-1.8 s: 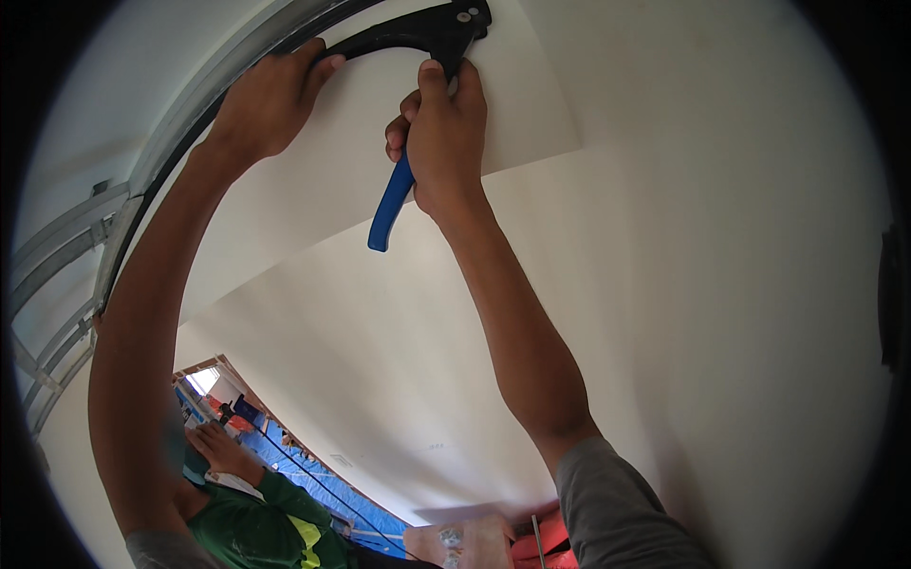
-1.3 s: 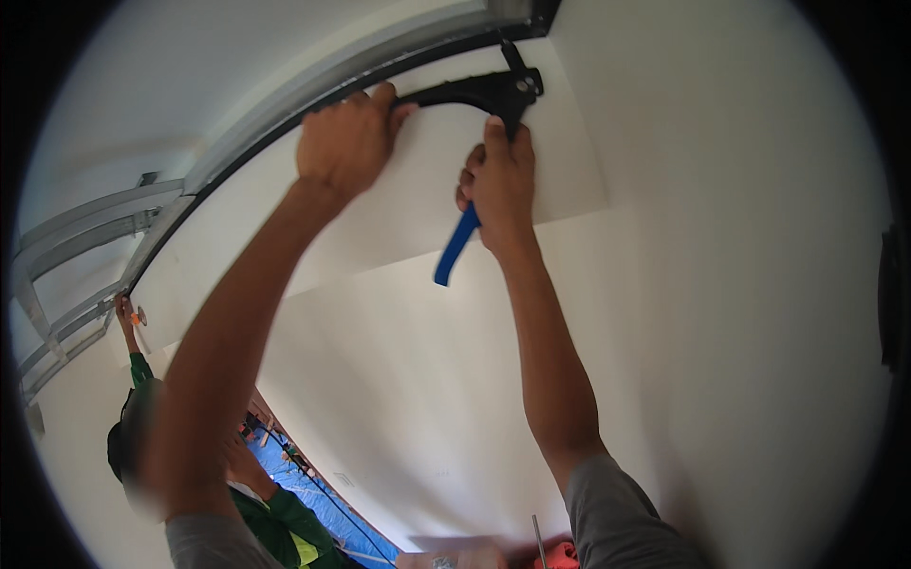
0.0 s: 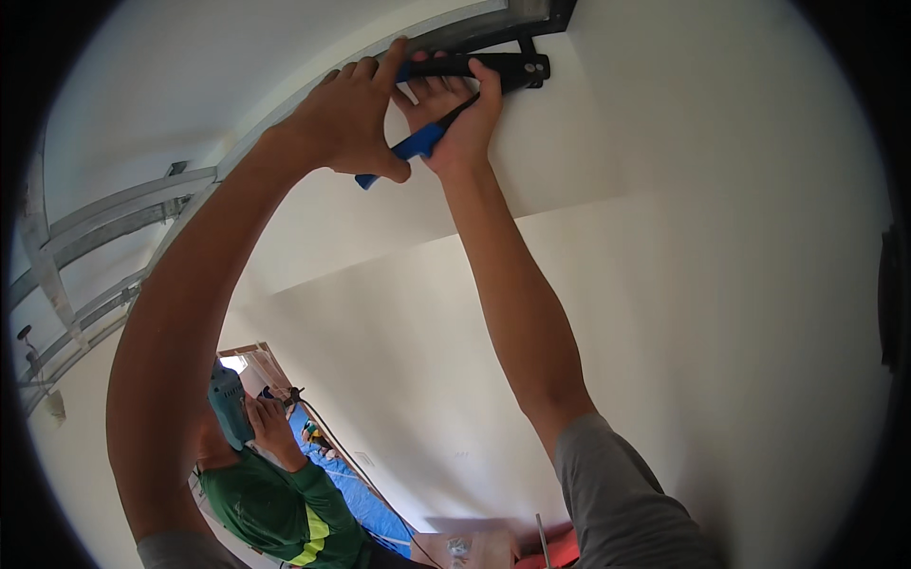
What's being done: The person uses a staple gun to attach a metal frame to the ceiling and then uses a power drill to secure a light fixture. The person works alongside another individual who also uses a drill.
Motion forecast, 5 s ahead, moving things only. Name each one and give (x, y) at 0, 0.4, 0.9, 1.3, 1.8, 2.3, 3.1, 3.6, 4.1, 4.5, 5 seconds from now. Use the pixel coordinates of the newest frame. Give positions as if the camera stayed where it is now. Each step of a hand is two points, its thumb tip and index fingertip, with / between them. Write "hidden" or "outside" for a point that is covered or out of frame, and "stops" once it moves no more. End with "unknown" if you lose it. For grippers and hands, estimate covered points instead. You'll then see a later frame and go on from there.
black hand riveter with blue grips: (458, 80) (456, 69) (478, 72) (465, 73) (464, 75) (462, 68) (448, 60) (439, 65) (515, 473) outside outside
left hand: (393, 152)/(406, 33) (377, 119)/(381, 76) (409, 64)/(367, 71) (409, 154)/(376, 72) (418, 76)/(396, 57) (425, 130)/(383, 62) (390, 115)/(395, 57) (389, 144)/(380, 71) (444, 533)/(433, 498) outside unknown
right hand: (478, 64)/(441, 57) (508, 37)/(454, 53) (513, 63)/(445, 53) (507, 53)/(450, 57) (507, 53)/(444, 52) (499, 47)/(439, 41) (496, 22)/(449, 37) (487, 37)/(445, 53) (564, 475)/(499, 448) outside outside

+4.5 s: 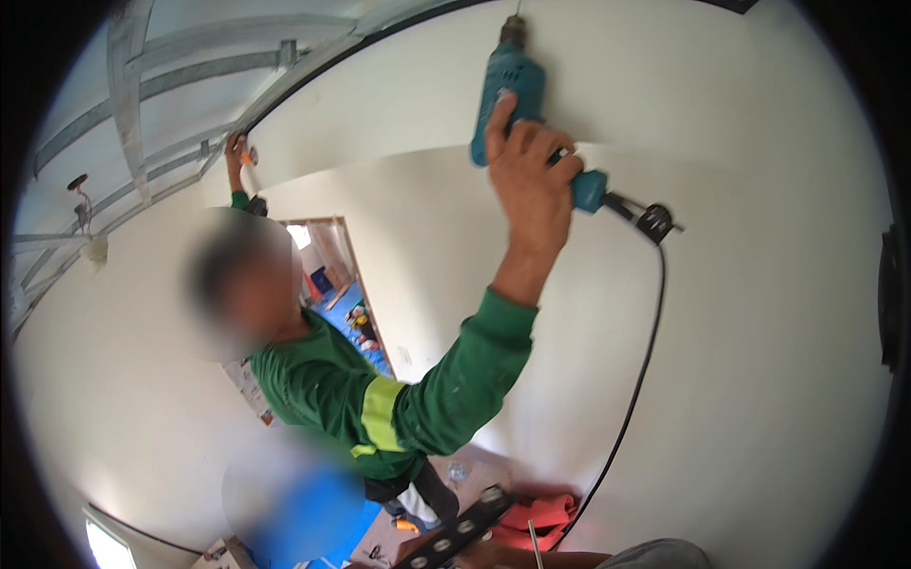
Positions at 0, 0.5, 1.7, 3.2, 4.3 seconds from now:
black hand riveter with blue grips: (453, 538) outside outside outside outside
left hand: outside/(375, 559) outside outside outside outside
right hand: (458, 533)/(416, 531) outside outside (364, 556)/(353, 547) (361, 558)/(355, 552)

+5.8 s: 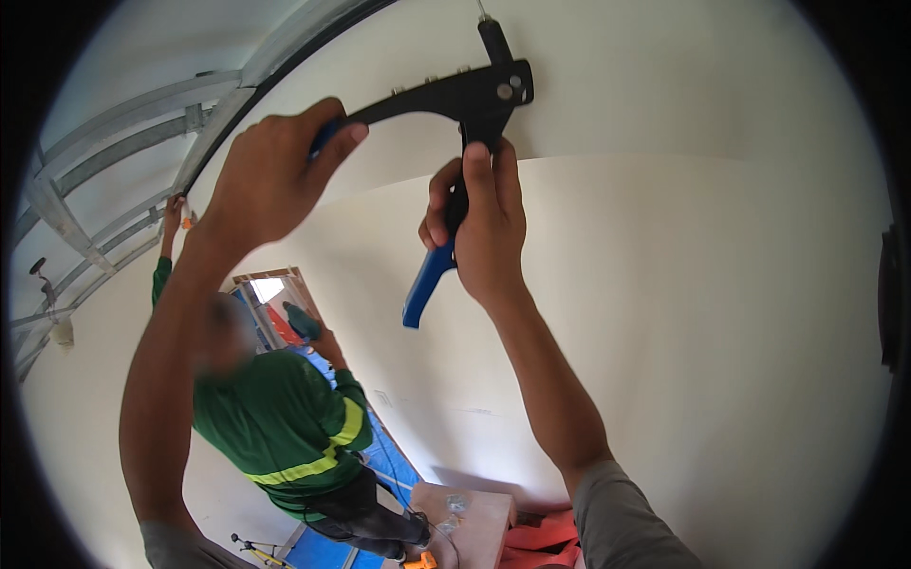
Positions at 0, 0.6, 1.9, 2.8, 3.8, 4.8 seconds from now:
black hand riveter with blue grips: (453, 121) (363, 72) (367, 56) (365, 62) (376, 45) (374, 50)
left hand: (358, 136)/(322, 148) (295, 83)/(282, 91) (345, 92)/(346, 11) (334, 116)/(347, 41) (336, 100)/(337, 56) (352, 114)/(350, 56)
right hand: (481, 149)/(459, 145) (369, 91)/(364, 100) (387, 35)/(364, 44) (370, 41)/(357, 39) (393, 14)/(374, 33) (396, 16)/(377, 33)

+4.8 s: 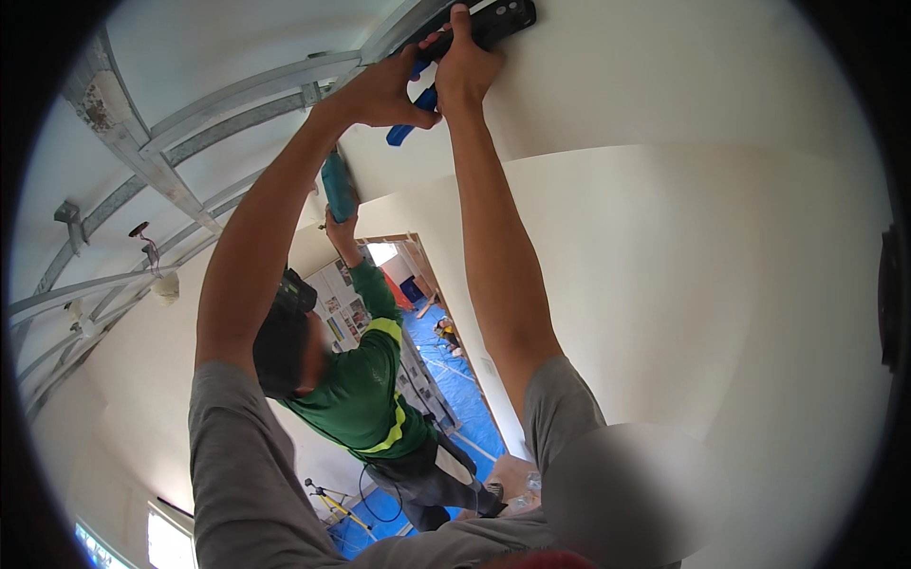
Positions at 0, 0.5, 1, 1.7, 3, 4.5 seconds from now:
black hand riveter with blue grips: (446, 48) (443, 47) (445, 42) (444, 38) (571, 488) (511, 503)
left hand: (431, 121)/(425, 55) (418, 83)/(409, 50) (433, 95)/(414, 43) (421, 89)/(412, 53) (550, 502)/(539, 506) (467, 521)/(468, 520)
right hand: (459, 8)/(443, 30) (467, 13)/(450, 21) (457, 14)/(442, 22) (463, 2)/(444, 25) (586, 500)/(562, 507) (505, 544)/(493, 547)

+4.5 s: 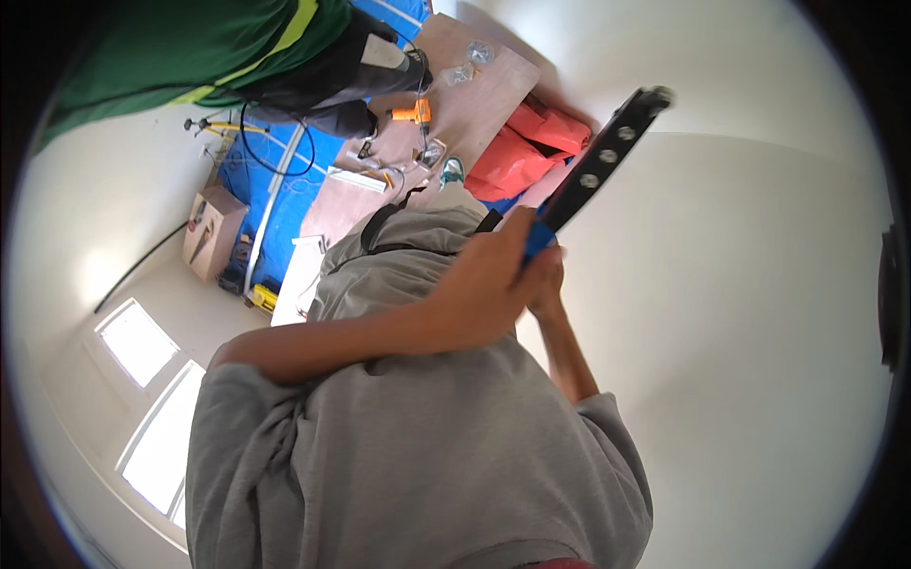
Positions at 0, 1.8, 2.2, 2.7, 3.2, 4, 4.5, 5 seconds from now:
black hand riveter with blue grips: (584, 185) (279, 269) (279, 266) (315, 261) (308, 246) (303, 256) (300, 249) (295, 248)
left hand: (556, 252)/(535, 230) (285, 315)/(289, 307) (288, 301)/(279, 309) (325, 306)/(319, 287) (328, 289)/(321, 271) (317, 296)/(310, 279) (308, 295)/(307, 282) (298, 295)/(293, 284)
right hand: (542, 233)/(512, 223) (356, 252)/(356, 242) (452, 260)/(450, 253) (457, 226)/(461, 219) (458, 229)/(459, 223) (465, 241)/(473, 239) (471, 240)/(473, 232) (462, 250)/(462, 245)

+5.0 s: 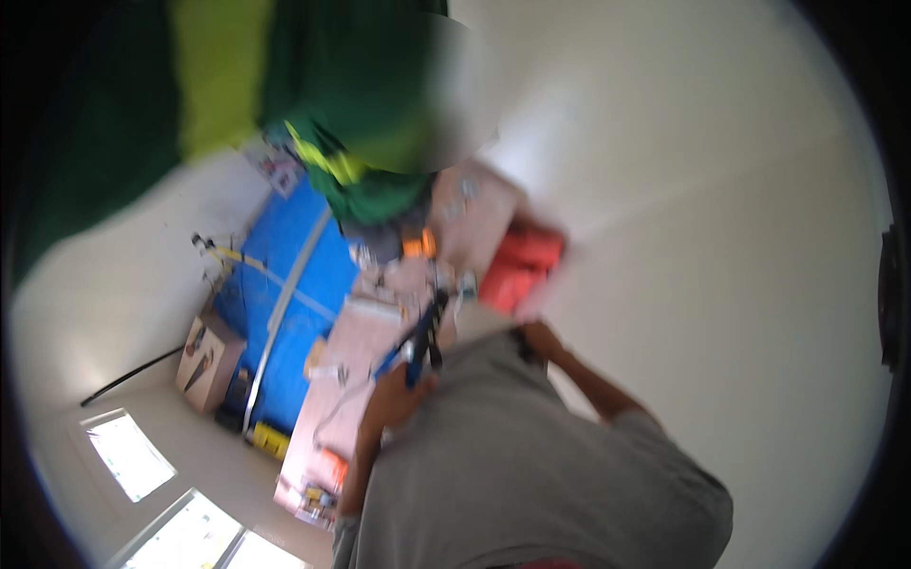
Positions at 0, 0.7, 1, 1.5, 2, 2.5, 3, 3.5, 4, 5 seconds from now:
black hand riveter with blue grips: (421, 339) (434, 328) (432, 330) (426, 324) (417, 328) (422, 332) (437, 339) (463, 364) (536, 283) hidden
small silver blind rivet: hidden hidden hidden hidden hidden hidden hidden (603, 309) (642, 171) hidden
left hand: (436, 377)/(414, 374) (436, 372)/(416, 372) (435, 374)/(419, 373) (432, 367)/(415, 369) (426, 371)/(409, 375) (433, 372)/(412, 379) (440, 383)/(419, 384) (451, 419)/(438, 410) (519, 378)/(499, 349) unknown
right hand: (522, 338)/(519, 335) (501, 333)/(495, 327) (519, 323)/(520, 326) (505, 332)/(503, 327) (503, 333)/(502, 327) (533, 328)/(530, 324) (572, 317)/(564, 316) (598, 315)/(601, 299) (654, 167)/(655, 145) unknown

